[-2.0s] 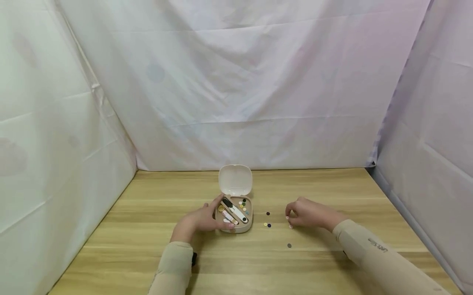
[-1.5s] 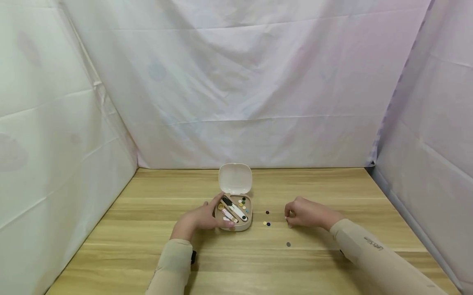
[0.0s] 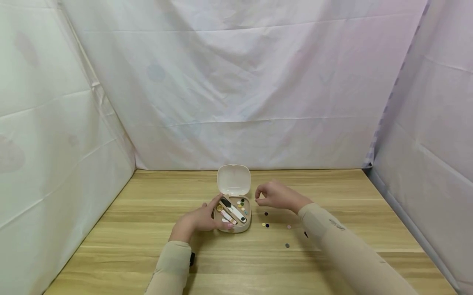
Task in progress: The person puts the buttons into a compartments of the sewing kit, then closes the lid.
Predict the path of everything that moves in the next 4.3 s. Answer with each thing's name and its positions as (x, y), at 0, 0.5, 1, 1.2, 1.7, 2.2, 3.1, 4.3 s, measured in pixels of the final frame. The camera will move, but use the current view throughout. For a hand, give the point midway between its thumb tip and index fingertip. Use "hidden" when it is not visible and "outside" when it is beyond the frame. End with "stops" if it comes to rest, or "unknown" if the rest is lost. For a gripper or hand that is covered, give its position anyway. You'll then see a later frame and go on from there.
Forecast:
pink button: (256, 200) (247, 203) stops
right hand: (257, 203) (248, 208) (246, 209) (246, 209) (247, 208) (248, 207) (266, 211) (288, 227)

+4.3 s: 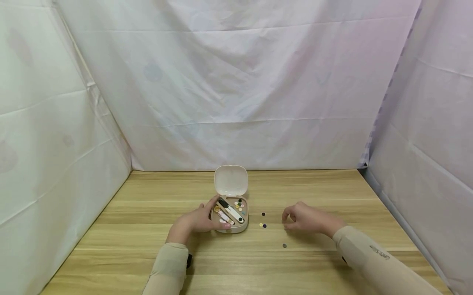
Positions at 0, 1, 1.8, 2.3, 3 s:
pink button: (285, 226) (285, 226) (283, 220) (266, 206) (245, 200)
right hand: (285, 227) (288, 231) (284, 223) (269, 209) (246, 203)

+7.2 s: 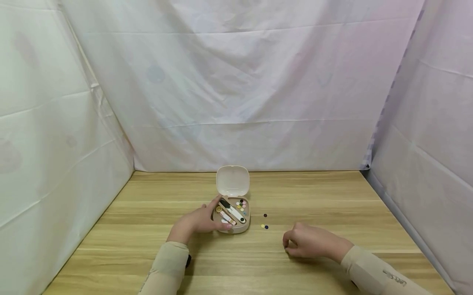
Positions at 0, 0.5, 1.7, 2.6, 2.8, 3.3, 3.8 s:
gray button: (285, 247) (284, 245) (257, 212) (246, 209) stops
right hand: (287, 252) (285, 249) (259, 215) (248, 212) stops

